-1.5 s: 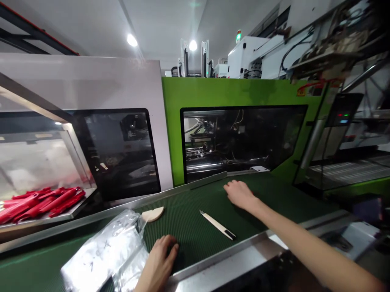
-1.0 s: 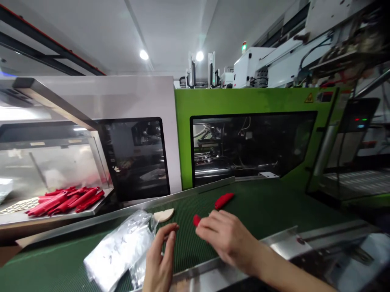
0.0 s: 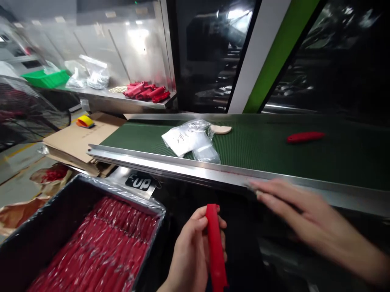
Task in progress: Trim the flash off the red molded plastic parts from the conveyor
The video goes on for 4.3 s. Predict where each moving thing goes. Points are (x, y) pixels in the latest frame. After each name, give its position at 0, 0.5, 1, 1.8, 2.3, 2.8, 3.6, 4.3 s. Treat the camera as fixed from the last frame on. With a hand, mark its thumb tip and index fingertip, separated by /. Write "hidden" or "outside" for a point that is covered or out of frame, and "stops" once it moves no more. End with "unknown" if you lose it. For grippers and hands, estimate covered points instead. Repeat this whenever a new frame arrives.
red molded plastic part: (216, 247) (225, 260) (224, 262) (220, 262) (214, 247) (215, 241) (223, 256) (223, 256)
slim trimming knife: (255, 189) (252, 226) (259, 229) (259, 240) (260, 272) (263, 254) (265, 225) (270, 234)
left hand: (206, 216)/(215, 211) (214, 228)/(225, 226) (214, 230)/(227, 234) (212, 227)/(221, 227) (209, 211)/(216, 207) (208, 207)/(214, 205) (241, 243)/(229, 234) (240, 241)/(231, 231)
right hand: (266, 195)/(251, 179) (262, 238)/(238, 218) (264, 235)/(240, 224) (262, 249)/(236, 235) (253, 274)/(230, 269) (252, 264)/(245, 239) (255, 228)/(245, 204) (264, 243)/(243, 223)

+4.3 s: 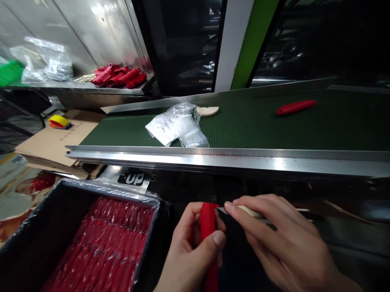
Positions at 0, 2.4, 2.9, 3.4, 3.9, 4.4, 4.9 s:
red molded plastic part: (209, 246) hidden hidden (231, 227) (228, 240) (221, 242) (214, 246)
slim trimming knife: (259, 213) hidden hidden (303, 219) (268, 213) (277, 216) (270, 212)

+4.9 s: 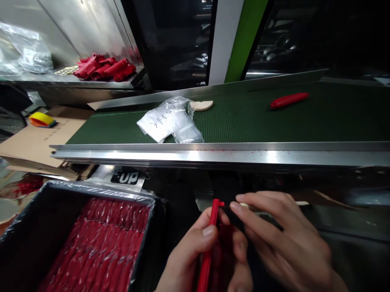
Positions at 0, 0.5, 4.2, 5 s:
red molded plastic part: (209, 245) (210, 245) (234, 127) (234, 127)
red molded plastic part: (289, 101) (289, 101) (254, 213) (213, 244)
slim trimming knife: (265, 206) (265, 207) (260, 227) (244, 208)
left hand: (210, 223)/(227, 224) (212, 223)/(230, 224) (236, 233)/(233, 209) (206, 212)/(210, 203)
right hand: (250, 220)/(233, 210) (251, 222)/(235, 210) (267, 193)/(256, 201) (227, 210)/(223, 192)

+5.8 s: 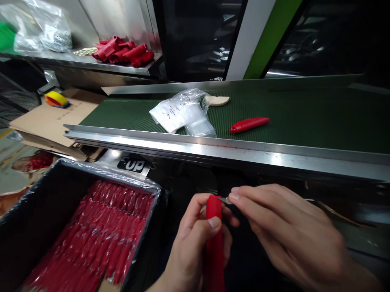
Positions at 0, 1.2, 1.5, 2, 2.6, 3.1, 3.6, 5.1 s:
red molded plastic part: (214, 243) (209, 227) (206, 218) (215, 232) (218, 233) (219, 233) (235, 247) (233, 261)
slim trimming knife: (262, 202) (257, 240) (257, 247) (267, 197) (270, 196) (264, 208) (276, 191) (304, 191)
left hand: (219, 215)/(221, 208) (206, 187)/(215, 190) (203, 178)/(211, 179) (238, 219)/(224, 209) (248, 238)/(231, 225) (235, 233)/(235, 220) (235, 222)/(245, 202) (223, 247)/(265, 271)
right hand: (253, 214)/(231, 202) (251, 247)/(225, 242) (248, 253)/(227, 253) (257, 209)/(235, 195) (262, 204)/(243, 189) (264, 217)/(240, 207) (270, 207)/(252, 193) (287, 205)/(275, 192)

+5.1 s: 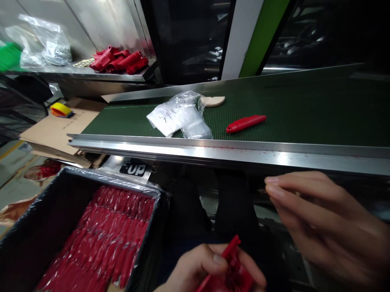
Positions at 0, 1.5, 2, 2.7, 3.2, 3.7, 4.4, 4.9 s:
red molded plastic part: (224, 268) (192, 213) (186, 210) (191, 203) (205, 193) (204, 194) (182, 201) (169, 205)
slim trimming knife: (292, 195) (236, 244) (270, 187) (301, 134) stops
left hand: (214, 254)/(257, 278) (180, 175)/(199, 167) (174, 178)/(192, 169) (179, 174)/(186, 173) (185, 195)/(184, 188) (187, 198)/(184, 193) (173, 189)/(172, 184) unknown
right hand: (279, 209)/(262, 197) (232, 257)/(207, 252) unknown

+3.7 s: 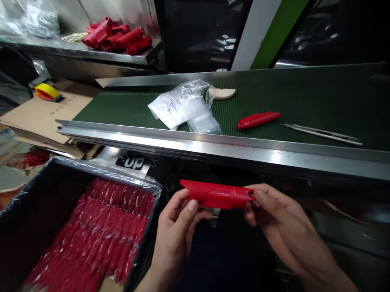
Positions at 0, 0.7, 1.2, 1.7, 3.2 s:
red molded plastic part: (218, 195) (192, 202) (178, 206) (163, 210) (217, 219)
small clear plastic bag: hidden hidden (197, 127) (187, 121) (217, 203)
left hand: (200, 199)/(194, 193) (182, 188)/(179, 182) unknown
right hand: (256, 193)/(242, 194) (219, 220)/(217, 223) (195, 126)/(200, 125) (197, 115)/(201, 125) (248, 255)/(230, 249)

